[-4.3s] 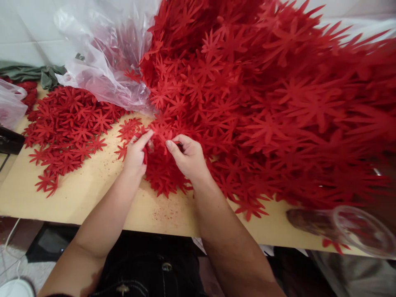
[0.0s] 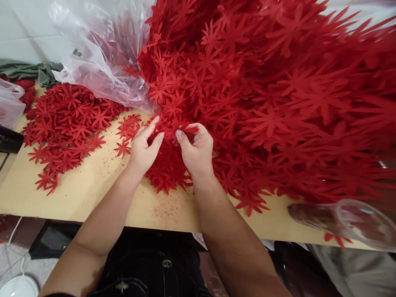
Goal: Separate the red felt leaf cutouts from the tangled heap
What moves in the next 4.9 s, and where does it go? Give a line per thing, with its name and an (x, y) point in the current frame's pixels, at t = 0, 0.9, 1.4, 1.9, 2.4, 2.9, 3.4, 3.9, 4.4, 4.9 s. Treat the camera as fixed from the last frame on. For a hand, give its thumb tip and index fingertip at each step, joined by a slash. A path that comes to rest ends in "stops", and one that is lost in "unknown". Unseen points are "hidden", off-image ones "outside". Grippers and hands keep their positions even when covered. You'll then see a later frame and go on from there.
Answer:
stack of red felt leaf cutouts: (166, 132) (159, 128) (161, 130) (161, 129) (169, 132) (163, 128) (169, 132) (164, 128) (160, 126) (163, 131)
left hand: (161, 134)/(158, 116) (154, 126)/(146, 129) (170, 136)/(165, 131) (171, 132)/(166, 140) (176, 141)/(165, 143) (159, 127)/(158, 119) (170, 134)/(167, 122) (163, 129)/(155, 138) (154, 124)/(145, 133) (168, 130)/(156, 144)
right hand: (175, 129)/(181, 132) (170, 137)/(174, 141) (167, 138)/(169, 126) (164, 138)/(164, 134) (192, 123)/(191, 129) (179, 126)/(182, 134) (172, 131)/(176, 142) (163, 142)/(168, 140) (177, 133)/(182, 118) (164, 138)/(171, 137)

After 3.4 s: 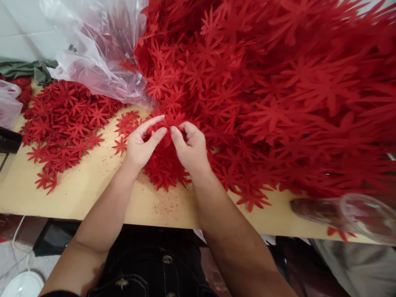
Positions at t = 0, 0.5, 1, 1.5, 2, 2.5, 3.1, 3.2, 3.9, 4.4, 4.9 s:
stack of red felt leaf cutouts: (167, 128) (162, 124) (158, 122) (162, 127) (166, 135) (167, 132) (166, 132) (163, 132) (162, 126) (168, 129) (165, 128)
left hand: (168, 130)/(165, 118) (161, 125)/(154, 135) (151, 120)/(143, 130) (167, 127)/(154, 141) (169, 128)/(159, 139) (166, 129)/(163, 134) (167, 131)/(163, 133) (162, 129)/(158, 132) (162, 127)/(158, 126) (166, 129)/(167, 126) (166, 129)/(162, 134)
right hand: (170, 127)/(175, 139) (161, 138)/(167, 137) (175, 129)/(181, 114) (163, 134)/(170, 133) (195, 117)/(192, 123) (194, 117)/(191, 135) (170, 128)/(179, 143) (168, 130)/(173, 142) (166, 133)/(175, 114) (181, 121)/(182, 143) (168, 130)/(170, 128)

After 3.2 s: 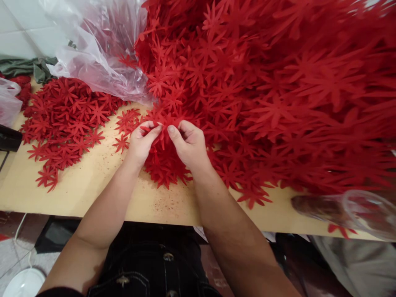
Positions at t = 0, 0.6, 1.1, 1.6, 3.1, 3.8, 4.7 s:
stack of red felt leaf cutouts: (164, 129) (163, 123) (169, 126) (166, 125) (155, 135) (173, 132) (168, 127)
left hand: (162, 126)/(158, 129) (163, 124)/(159, 123) (166, 126)/(168, 123) (167, 126)/(163, 132) (141, 116)/(156, 115) (181, 138)/(178, 126) (164, 125)/(164, 121)
right hand: (169, 126)/(174, 139) (167, 130)/(176, 111) (182, 118)/(183, 140) (169, 127)/(171, 125) (148, 144)/(154, 128) (185, 118)/(184, 137) (174, 123)/(174, 126)

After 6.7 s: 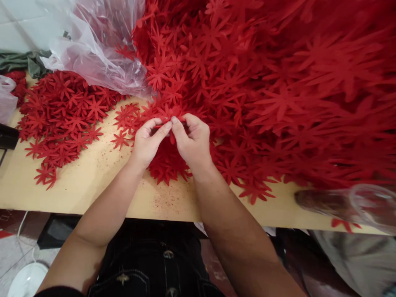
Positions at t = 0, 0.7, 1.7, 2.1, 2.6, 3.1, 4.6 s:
stack of red felt leaf cutouts: (170, 120) (164, 117) (165, 119) (168, 122) (168, 117) (163, 118) (161, 118)
left hand: (172, 124)/(167, 125) (164, 117)/(159, 128) (163, 117)/(165, 127) (172, 122)/(165, 130) (171, 123)/(166, 130) (166, 121)/(160, 130) (159, 121)/(151, 109)
right hand: (171, 118)/(174, 134) (160, 130)/(165, 116) (169, 120)/(170, 122) (204, 109)/(207, 100) (175, 117)/(173, 121) unknown

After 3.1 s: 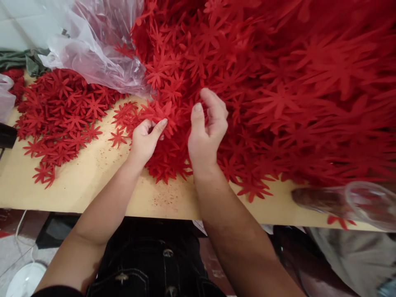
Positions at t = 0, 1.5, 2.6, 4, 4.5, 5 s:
left hand: (165, 120)/(159, 129) (158, 119)/(150, 107) (161, 123)/(164, 120) (156, 127)/(155, 116) unknown

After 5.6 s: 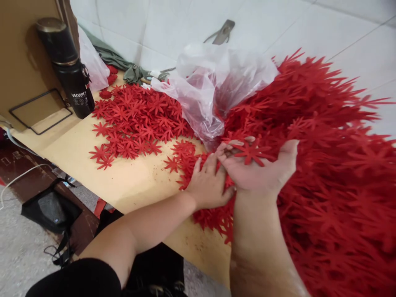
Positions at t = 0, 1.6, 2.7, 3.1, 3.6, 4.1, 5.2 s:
left hand: (235, 189)/(229, 159) (191, 142)/(209, 135) unknown
right hand: (299, 139)/(257, 141) (186, 164)/(195, 144) (195, 142)/(214, 126) (172, 146)/(189, 126) (188, 150)/(197, 131) (225, 170)/(225, 142) unknown

